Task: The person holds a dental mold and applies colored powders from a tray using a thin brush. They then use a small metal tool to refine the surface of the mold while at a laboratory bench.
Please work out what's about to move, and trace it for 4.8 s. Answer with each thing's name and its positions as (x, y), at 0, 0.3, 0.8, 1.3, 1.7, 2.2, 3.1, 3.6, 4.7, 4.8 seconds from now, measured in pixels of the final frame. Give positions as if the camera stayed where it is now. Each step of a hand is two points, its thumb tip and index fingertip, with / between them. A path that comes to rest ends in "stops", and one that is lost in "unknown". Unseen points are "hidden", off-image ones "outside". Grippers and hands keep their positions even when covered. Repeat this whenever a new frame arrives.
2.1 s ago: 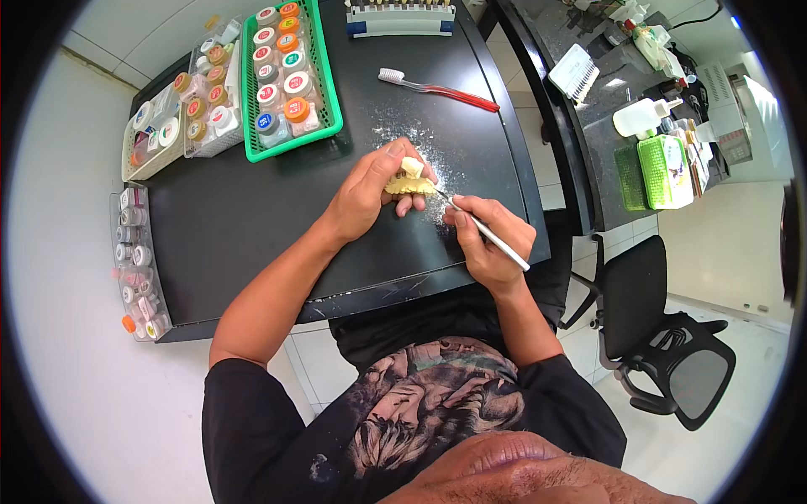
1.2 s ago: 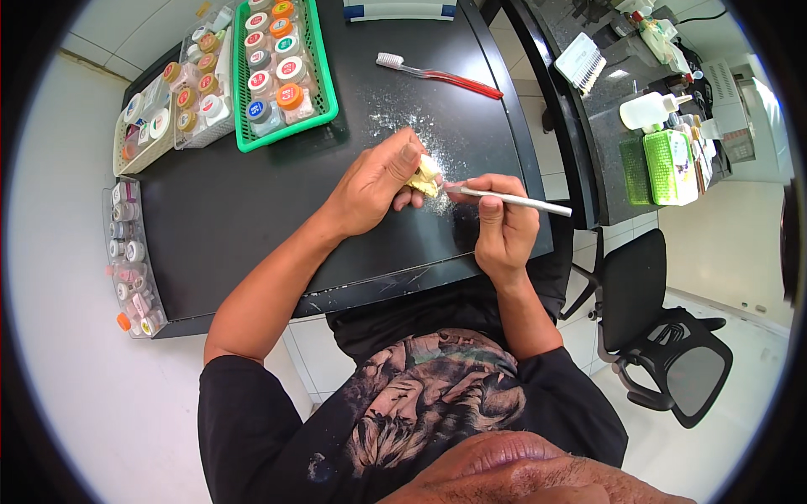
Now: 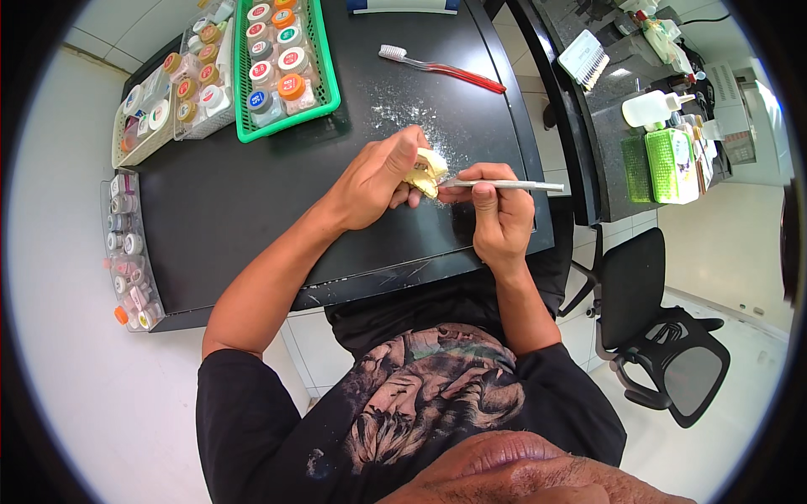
yellow dental mold: (427, 173) (426, 161) (436, 155) (436, 152) (436, 152) (437, 155) (432, 158) (432, 159) stops
left hand: (420, 138)/(426, 171) (437, 177)/(432, 161) (444, 170)/(437, 159) (442, 167)/(437, 160) (443, 169)/(440, 159) (443, 171)/(438, 161) (441, 170)/(440, 160) (434, 173)/(442, 159) stops
right hand: (476, 178)/(460, 176) (485, 174)/(466, 172) (492, 171)/(472, 167) (493, 167)/(471, 167) (495, 168)/(473, 168) (490, 170)/(469, 168) (486, 172)/(466, 171) (484, 171)/(464, 171) (488, 179)/(471, 172) (485, 183)/(472, 172)

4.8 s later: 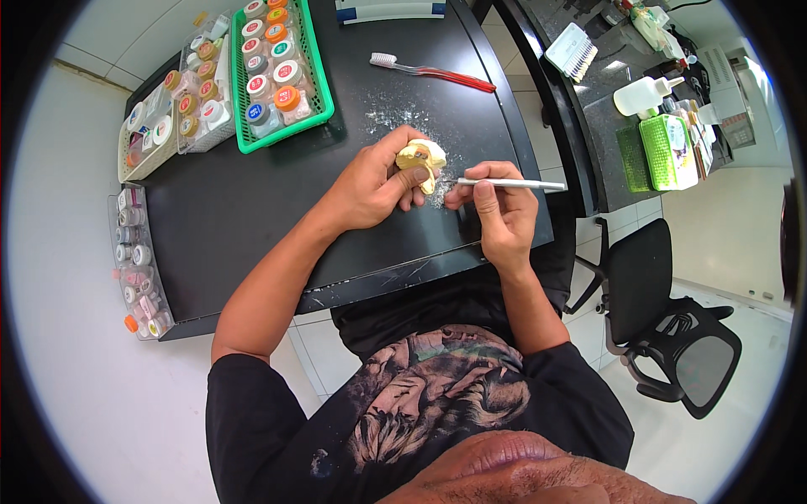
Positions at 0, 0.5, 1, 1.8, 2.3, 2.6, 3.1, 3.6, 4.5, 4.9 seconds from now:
slim metal carving knife: (503, 183) (500, 182) (497, 183) (495, 175) (494, 174) (496, 175) (499, 175) (528, 188) (550, 214) (551, 184)
right hand: (479, 180)/(466, 171) (471, 177)/(459, 174) (467, 177)/(457, 177) (469, 172)/(456, 173) (469, 173)/(455, 175) (474, 172)/(460, 173) (473, 171)/(460, 170) (509, 173)/(493, 166) (528, 169)/(498, 157) (573, 154)/(550, 133)

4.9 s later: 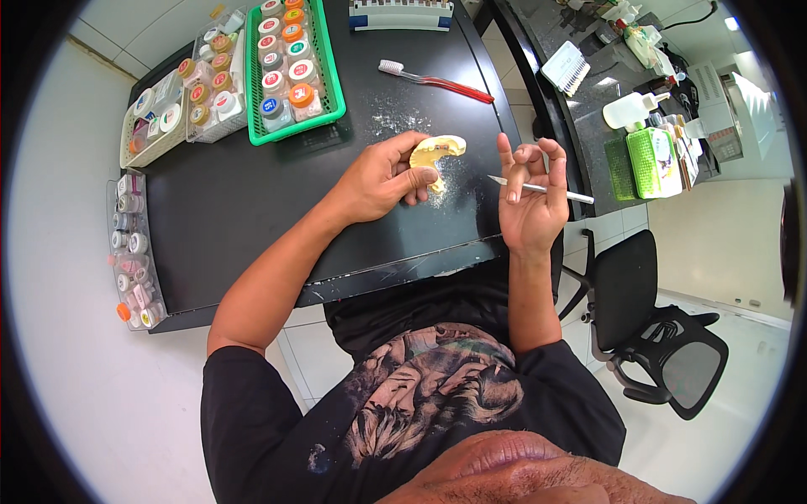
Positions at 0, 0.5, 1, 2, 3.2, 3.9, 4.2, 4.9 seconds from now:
yellow dental mold: (432, 152) (431, 152) (437, 159) (426, 152) (407, 162) stops
slim metal carving knife: (542, 189) (508, 212) (478, 217) (471, 218) (480, 216) (473, 226) stops
left hand: (436, 172)/(441, 151) (435, 171)/(441, 147) (438, 178)/(450, 143) (434, 171)/(441, 147) (432, 191)/(427, 160) stops
right hand: (564, 162)/(543, 143) (472, 180)/(473, 166) (448, 191)/(446, 177) (445, 199)/(455, 193) (461, 203)/(463, 189) (451, 206)/(460, 202) stops

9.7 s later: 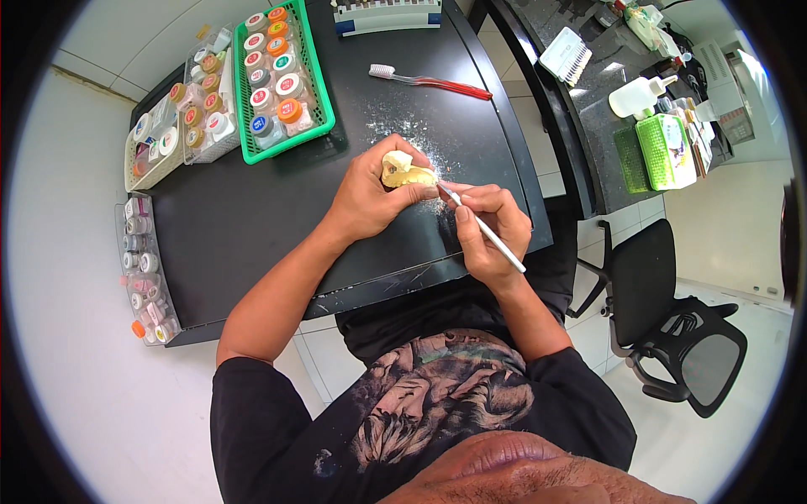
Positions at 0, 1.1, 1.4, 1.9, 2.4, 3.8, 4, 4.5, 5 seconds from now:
slim metal carving knife: (482, 226) (482, 226) (480, 225) (482, 225) (481, 224) (482, 222) (482, 222) (487, 222) (493, 211)
left hand: (432, 192)/(422, 168) (432, 193)/(423, 170) (433, 192)/(424, 170) (433, 193)/(424, 171) (433, 192)/(423, 170) (433, 191)/(425, 172) (432, 192)/(424, 172) (433, 192)/(423, 173) (430, 179)/(417, 150)
right hand: (456, 207)/(464, 205) (456, 207)/(464, 203) (454, 208)/(463, 204) (456, 208)/(463, 203) (454, 207)/(461, 201) (459, 205)/(464, 199) (458, 204)/(464, 198) (463, 202)/(466, 196) (468, 196)/(472, 189)

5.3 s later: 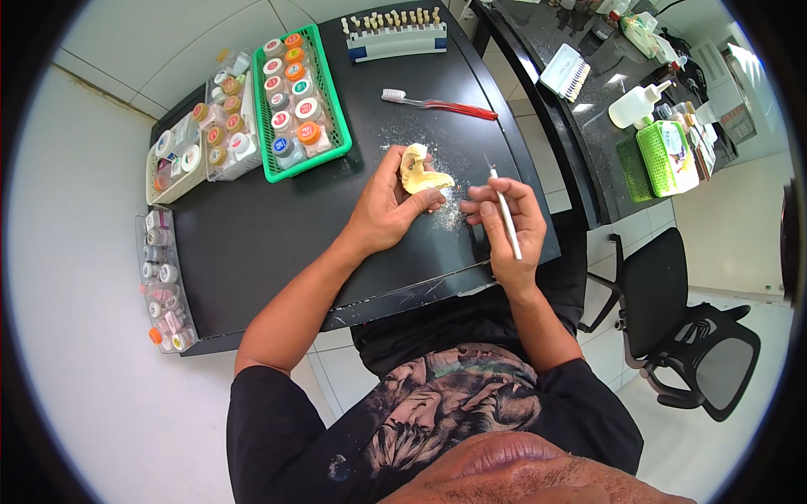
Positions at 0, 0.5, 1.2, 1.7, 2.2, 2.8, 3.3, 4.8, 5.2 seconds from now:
yellow dental mold: (420, 173) (419, 157) (412, 169) (410, 176) (412, 167) (417, 173) (417, 175) (421, 180) (414, 178)
slim metal carving knife: (504, 209) (508, 197) (453, 210) (448, 211) (454, 200) (453, 208) stops
left hand: (438, 191)/(429, 163) (424, 173)/(414, 128) (445, 217)/(417, 129) (443, 221)/(413, 136) (443, 208)/(412, 132) (444, 208)/(418, 133) (445, 213)/(422, 134) (439, 211)/(424, 144) (443, 213)/(417, 137)
right hand: (487, 201)/(489, 183) (508, 201)/(497, 180) (461, 215)/(455, 191) (454, 220)/(447, 199) (460, 209)/(458, 195) (458, 217)/(455, 202) stops

